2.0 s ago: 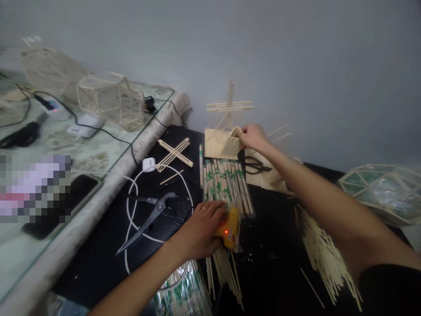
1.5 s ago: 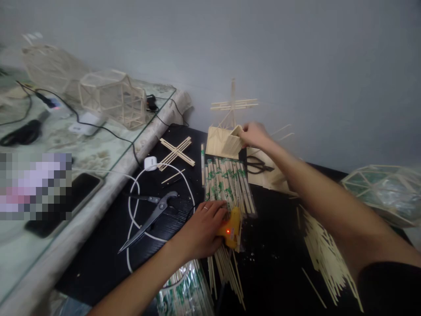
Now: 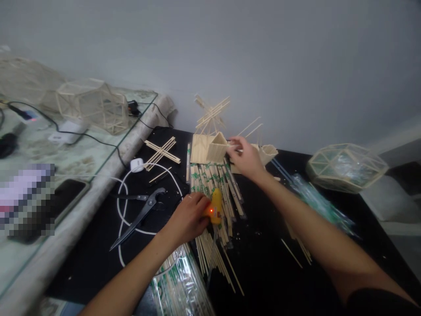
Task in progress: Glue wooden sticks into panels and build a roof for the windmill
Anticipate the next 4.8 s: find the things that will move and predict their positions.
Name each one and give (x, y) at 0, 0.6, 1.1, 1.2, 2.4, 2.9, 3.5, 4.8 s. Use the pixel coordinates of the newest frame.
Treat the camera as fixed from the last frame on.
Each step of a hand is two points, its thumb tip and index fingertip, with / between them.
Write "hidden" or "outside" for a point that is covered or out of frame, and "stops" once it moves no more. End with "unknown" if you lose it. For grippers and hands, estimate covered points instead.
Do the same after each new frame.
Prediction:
yellow hot glue gun: (214, 207) (193, 184) (169, 188) (167, 188) (169, 195) stops
bunch of bare wooden sticks: (212, 253) (212, 253) (212, 253) (212, 253) (214, 245) (213, 240) (223, 246) (304, 261)
left hand: (204, 217)/(211, 208) (192, 193)/(187, 184) (166, 199)/(164, 185) (162, 198)/(162, 185) (200, 234)/(201, 232) (203, 239)/(209, 236) (214, 246)/(222, 242) (296, 280)/(313, 242)
right hand: (229, 150)/(227, 142) (242, 206)/(238, 199) (209, 208)/(226, 181) (213, 206)/(226, 183) (229, 255)/(223, 248) (225, 249)/(218, 247) (235, 251)/(227, 246) (264, 234)/(257, 247)

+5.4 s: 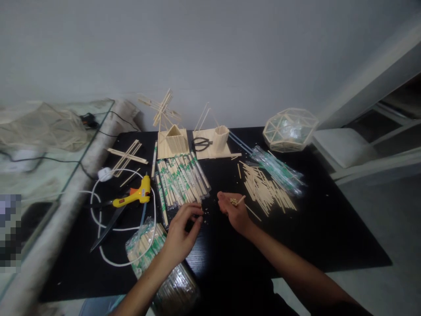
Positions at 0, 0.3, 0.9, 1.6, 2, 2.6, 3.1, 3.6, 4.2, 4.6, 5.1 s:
bunch of bare wooden sticks: (235, 202) (229, 188) (228, 192) (238, 119) (220, 117) (174, 115) (170, 120) (171, 124) (171, 128) (171, 132) (171, 132)
left hand: (198, 216)/(203, 216) (199, 218)/(203, 219) (201, 220)/(206, 222) (205, 225)/(210, 226) (206, 227)/(211, 229) (207, 231)/(212, 231) (207, 231)/(212, 233) (207, 232)/(212, 234) (207, 232)/(211, 234) (208, 232)/(211, 235) (207, 230)/(212, 231)
right hand: (219, 191)/(229, 210) (214, 178)/(225, 195) (209, 187)/(222, 197) (248, 87)/(245, 112) (220, 94)/(224, 112) (169, 92)/(176, 109) (166, 98)/(173, 113) (167, 104)/(174, 117) (166, 107)/(171, 119) (163, 103)/(166, 121) (174, 111)/(175, 118)

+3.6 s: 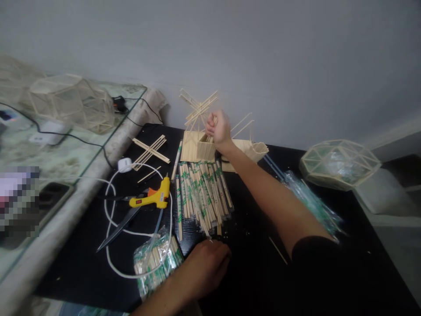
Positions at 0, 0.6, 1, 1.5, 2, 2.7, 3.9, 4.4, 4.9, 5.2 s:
bunch of bare wooden sticks: (210, 128) (208, 132) (208, 138) (208, 138) hidden hidden hidden hidden hidden hidden
wrapped chopstick pair: hidden hidden hidden hidden (225, 188) (225, 188) (229, 194) (222, 237) (232, 248) (236, 264)
left hand: (224, 259)/(229, 263) (224, 259)/(228, 263) (224, 259)/(228, 263) (225, 257)/(230, 260) (226, 258)/(229, 262) (224, 267)/(222, 270) (225, 248)/(220, 256) (209, 208)/(195, 206) (229, 221)/(215, 222) (236, 228)/(223, 233)
right hand: (211, 105)/(215, 122) (208, 108)/(211, 123) (209, 104)/(206, 124) (219, 116)/(216, 123) (224, 196)/(225, 196) (220, 224)/(214, 218) (236, 225)/(229, 210) (234, 262)/(230, 255) (235, 258)/(232, 267) (232, 261)/(232, 274)

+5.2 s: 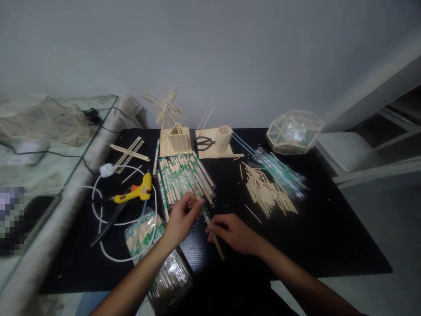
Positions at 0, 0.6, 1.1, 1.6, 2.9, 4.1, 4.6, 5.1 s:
bunch of wrapped chopsticks: (184, 177) (183, 178) (183, 176) (188, 174) (228, 159) (245, 163) (248, 168) (234, 190)
wrapped chopstick pair: (157, 156) (157, 156) (157, 156) (157, 156) (166, 172) hidden hidden hidden
left hand: (205, 199)/(198, 207) (187, 194)/(176, 183) (180, 185)/(170, 177) (193, 189)/(191, 182) (192, 197)/(186, 191) (217, 194)/(224, 191) (237, 213)/(227, 172) (237, 206)/(230, 179)
right hand: (208, 227)/(209, 238) (200, 180)/(208, 169) (185, 194)/(194, 169) (198, 186)/(200, 176) (213, 174)/(220, 172) (220, 180)/(224, 178) (214, 193)/(220, 187) (211, 213)/(217, 178)

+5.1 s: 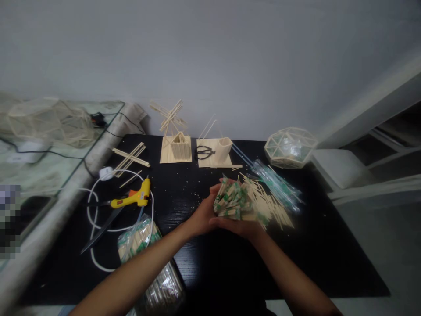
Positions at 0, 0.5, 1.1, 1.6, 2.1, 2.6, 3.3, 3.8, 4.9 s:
bunch of wrapped chopsticks: (232, 201) (230, 201) (225, 199) (240, 169) (244, 106) (250, 106) (213, 196) (177, 200) (232, 199)
left hand: (234, 217)/(228, 190) (233, 220)/(227, 189) (232, 218)/(228, 197) (224, 204)/(217, 183) (216, 203)/(216, 196) (217, 203)/(218, 199) (219, 207)/(209, 185) (178, 207)/(174, 201) unknown
right hand: (209, 223)/(217, 187) (205, 218)/(208, 195) (203, 218)/(216, 173) (220, 167)/(229, 167) (225, 102)/(234, 101) (231, 103)/(241, 102) (202, 181)/(207, 183) (171, 195)/(181, 176) (234, 196)/(229, 186)

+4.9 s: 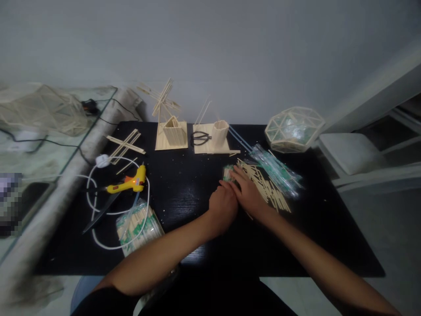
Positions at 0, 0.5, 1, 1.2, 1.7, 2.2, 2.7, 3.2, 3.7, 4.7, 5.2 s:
bunch of wrapped chopsticks: (228, 184) (184, 188) (219, 191) (225, 193) (190, 191) (226, 194) (199, 189) (196, 187) (204, 185) (222, 186) (222, 186)
right hand: (229, 182)/(225, 172) (211, 193)/(200, 191) (238, 208)/(232, 207) (242, 207)/(236, 208) (221, 215)/(214, 211) (231, 214)/(223, 207) (223, 216)/(217, 208) (223, 213)/(217, 210) (188, 218)/(183, 213) (202, 212)/(196, 204) (202, 212)/(196, 204)

